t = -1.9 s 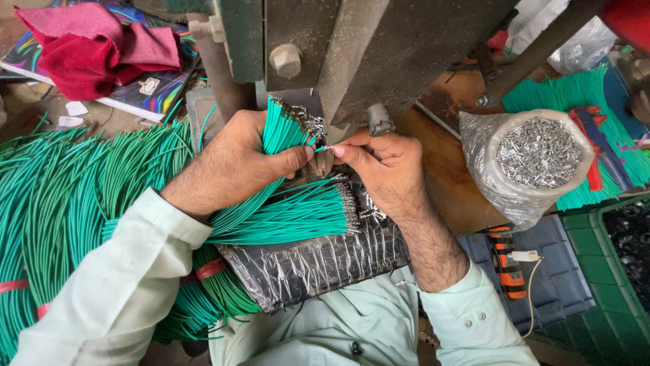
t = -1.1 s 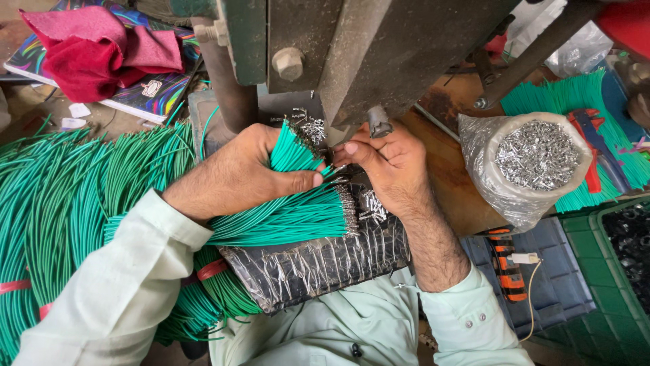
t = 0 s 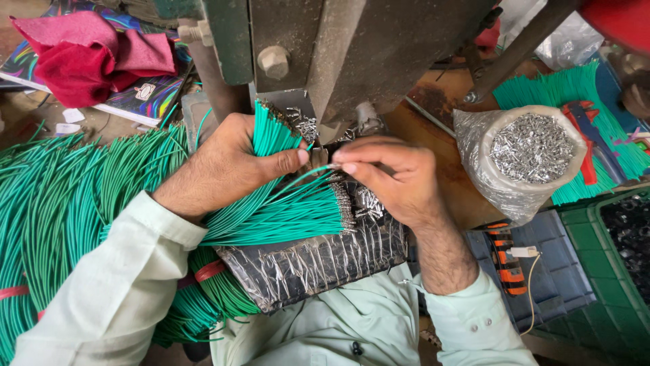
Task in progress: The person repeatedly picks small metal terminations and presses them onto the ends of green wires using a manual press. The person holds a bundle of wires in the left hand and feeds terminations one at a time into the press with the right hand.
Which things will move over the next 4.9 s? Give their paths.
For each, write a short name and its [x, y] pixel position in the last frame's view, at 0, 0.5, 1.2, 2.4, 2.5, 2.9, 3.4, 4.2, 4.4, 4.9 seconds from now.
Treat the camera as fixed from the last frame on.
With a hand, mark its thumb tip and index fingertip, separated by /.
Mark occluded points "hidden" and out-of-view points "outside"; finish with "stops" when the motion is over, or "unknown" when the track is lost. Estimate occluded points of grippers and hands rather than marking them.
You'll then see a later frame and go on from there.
small metal terminal: hidden hidden hidden [348, 142] [336, 145] [323, 147] hidden hidden hidden hidden
right hand: [348, 168]/[343, 157] [372, 180]/[373, 174] [337, 148]/[333, 147] [365, 147]/[360, 145] [352, 147]/[348, 142] [337, 150]/[335, 148] [358, 187]/[356, 179] [343, 150]/[343, 142] [336, 149]/[334, 147] [335, 150]/[337, 149]

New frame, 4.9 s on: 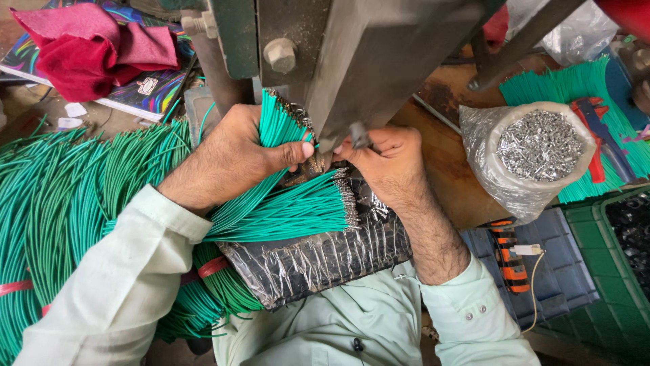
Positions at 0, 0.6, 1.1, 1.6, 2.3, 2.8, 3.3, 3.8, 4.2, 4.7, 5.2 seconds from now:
small metal terminal: hidden [360, 179] [326, 145] [341, 169] hidden hidden hidden hidden hidden hidden hidden
small metal terminal: hidden hidden hidden hidden hidden hidden [371, 199] [334, 145] [329, 144] hidden hidden
right hand: [338, 147]/[340, 145] [370, 172]/[369, 167] [340, 148]/[338, 144] [357, 172]/[351, 159] [349, 147]/[345, 142] [345, 142]/[338, 144] [373, 195]/[376, 183] [352, 145]/[348, 138] [345, 142]/[341, 140] [340, 146]/[339, 144] [376, 202]/[375, 191]

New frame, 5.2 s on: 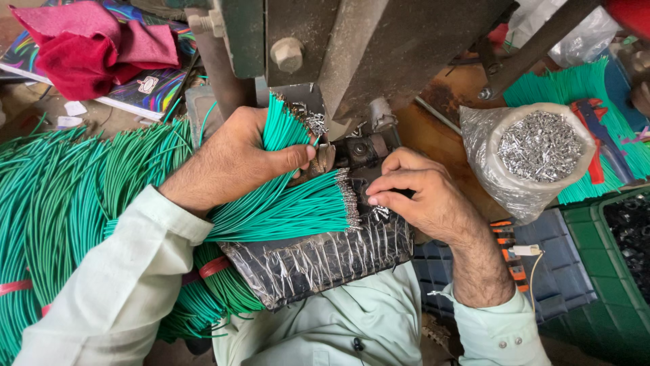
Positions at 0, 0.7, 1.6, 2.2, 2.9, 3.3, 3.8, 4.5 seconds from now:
small metal terminal: [372, 203] [327, 144] hidden hidden hidden hidden hidden hidden
small metal terminal: hidden hidden [381, 165] [328, 144] [341, 165] hidden hidden hidden
small metal terminal: hidden hidden hidden hidden hidden [379, 171] [328, 145] hidden
right hand: [376, 202]/[375, 191] [342, 148]/[338, 142] [388, 165]/[389, 161] [341, 146]/[339, 145] [357, 166]/[352, 158] [389, 170]/[387, 164] [343, 147]/[341, 142] [390, 191]/[387, 181]

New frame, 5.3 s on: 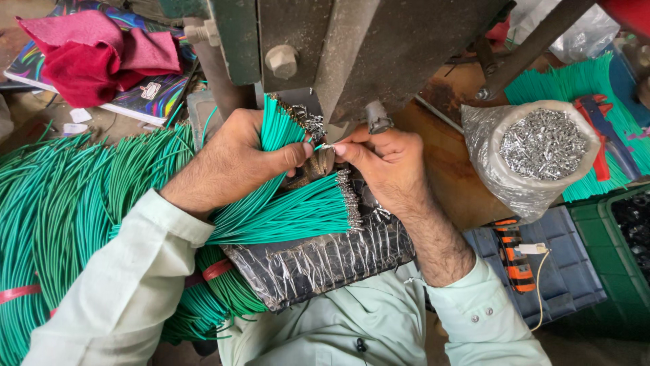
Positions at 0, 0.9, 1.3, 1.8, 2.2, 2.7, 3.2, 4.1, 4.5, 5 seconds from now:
small metal terminal: hidden [388, 190] [335, 144] [327, 148] hidden hidden hidden hidden hidden hidden
small metal terminal: hidden hidden hidden hidden [380, 197] [339, 145] hidden hidden hidden hidden
small metal terminal: hidden hidden hidden hidden hidden hidden hidden [355, 141] [331, 146] [329, 147]
right hand: [342, 147]/[339, 141] [395, 194]/[393, 184] [350, 144]/[349, 135] [340, 148]/[342, 147] [388, 200]/[384, 187] [366, 148]/[357, 145] [346, 147]/[343, 146] [369, 151]/[365, 142] [345, 147]/[344, 144] [343, 143]/[339, 142]

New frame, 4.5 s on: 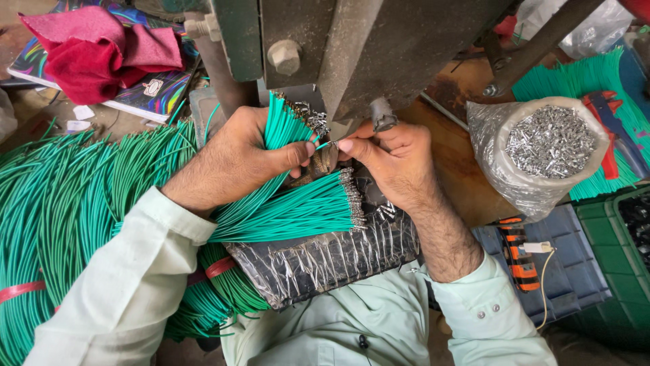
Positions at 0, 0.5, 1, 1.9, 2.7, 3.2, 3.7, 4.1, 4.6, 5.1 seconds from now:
small metal terminal: hidden hidden hidden [365, 147] [330, 143] hidden hidden hidden hidden hidden
small metal terminal: hidden hidden hidden hidden hidden [375, 186] [332, 142] [327, 143] hidden hidden
small metal terminal: hidden hidden hidden hidden hidden hidden hidden hidden [386, 200] [337, 141]
right hand: [346, 144]/[346, 141] [345, 140]/[340, 138] [342, 142]/[343, 142] [388, 164]/[376, 151] [342, 146]/[343, 143] [383, 186]/[380, 180] [348, 143]/[344, 141] [341, 144]/[338, 141] [394, 198]/[392, 192] [350, 142]/[344, 137]

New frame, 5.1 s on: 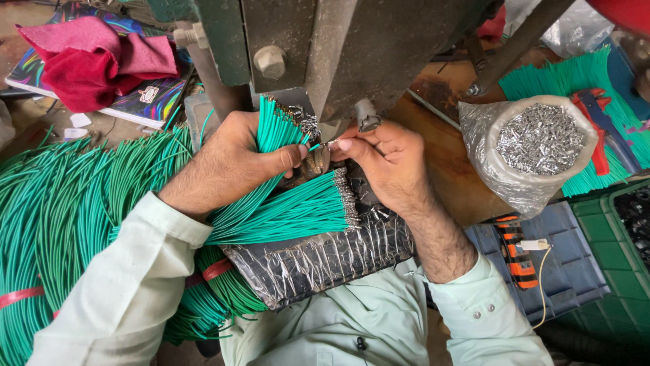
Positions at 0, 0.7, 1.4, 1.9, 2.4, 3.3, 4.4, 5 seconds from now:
right hand: [344, 144]/[339, 140] [364, 178]/[358, 170] [348, 145]/[344, 139] [336, 145]/[337, 144] [363, 200]/[365, 194] [337, 150]/[335, 144] [349, 149]/[346, 143] [344, 160]/[337, 149]

